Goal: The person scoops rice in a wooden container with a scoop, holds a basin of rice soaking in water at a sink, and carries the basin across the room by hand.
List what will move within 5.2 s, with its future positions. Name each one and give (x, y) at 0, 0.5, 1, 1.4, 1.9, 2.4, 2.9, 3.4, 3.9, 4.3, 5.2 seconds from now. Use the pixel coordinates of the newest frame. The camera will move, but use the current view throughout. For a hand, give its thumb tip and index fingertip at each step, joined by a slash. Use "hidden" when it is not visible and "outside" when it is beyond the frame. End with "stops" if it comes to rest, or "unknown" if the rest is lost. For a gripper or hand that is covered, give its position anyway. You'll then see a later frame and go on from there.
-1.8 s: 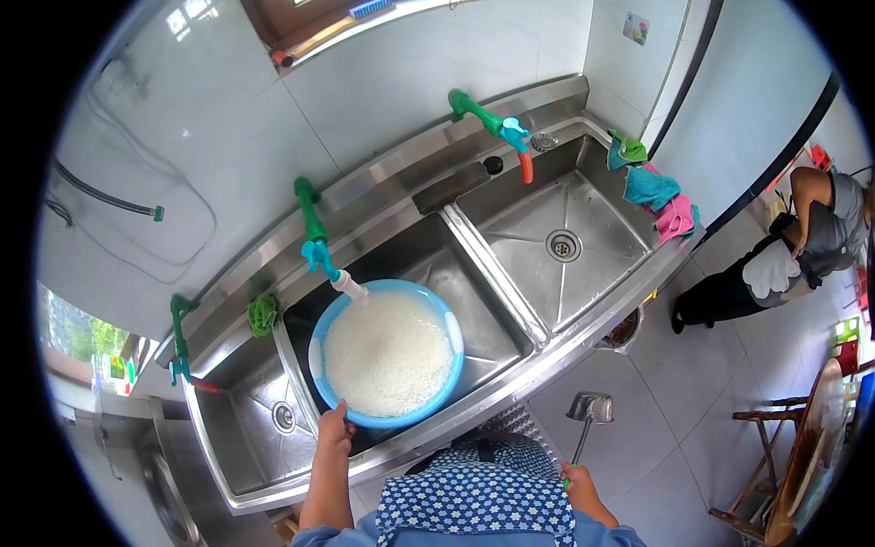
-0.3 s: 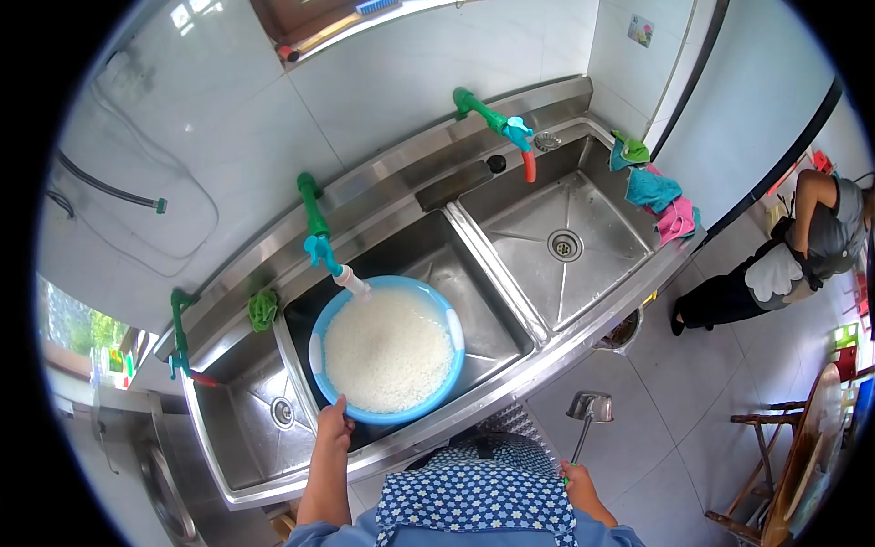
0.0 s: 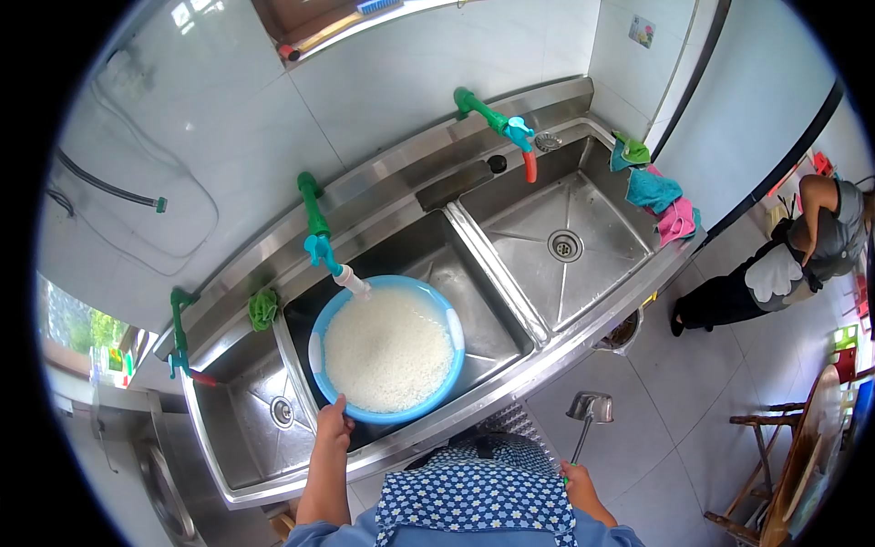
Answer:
steel ladle with green-tipped long handle: (587, 420) (586, 419) (586, 419) (587, 419) (586, 419) (587, 419) (586, 419) (586, 419) (586, 418) (586, 417) (639, 389)
right hand: (561, 459)/(567, 463) (557, 460)/(563, 464) (563, 458)/(564, 464) (558, 460)/(564, 463) (563, 459)/(564, 464) (560, 460)/(562, 463) (558, 461)/(560, 464) (557, 460)/(562, 463) (558, 459)/(565, 462) (560, 459)/(565, 462) (594, 447)/(600, 455)

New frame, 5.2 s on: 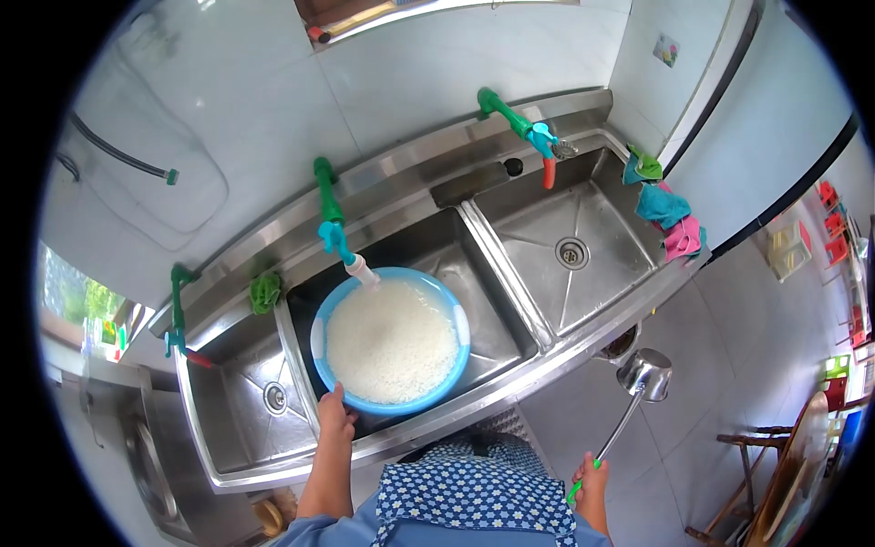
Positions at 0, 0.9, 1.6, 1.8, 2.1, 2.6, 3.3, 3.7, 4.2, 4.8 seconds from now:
steel ladle with green-tipped long handle: (634, 399) (604, 423) (601, 418) stops
right hand: (587, 453)/(592, 462) (566, 462)/(573, 468) stops

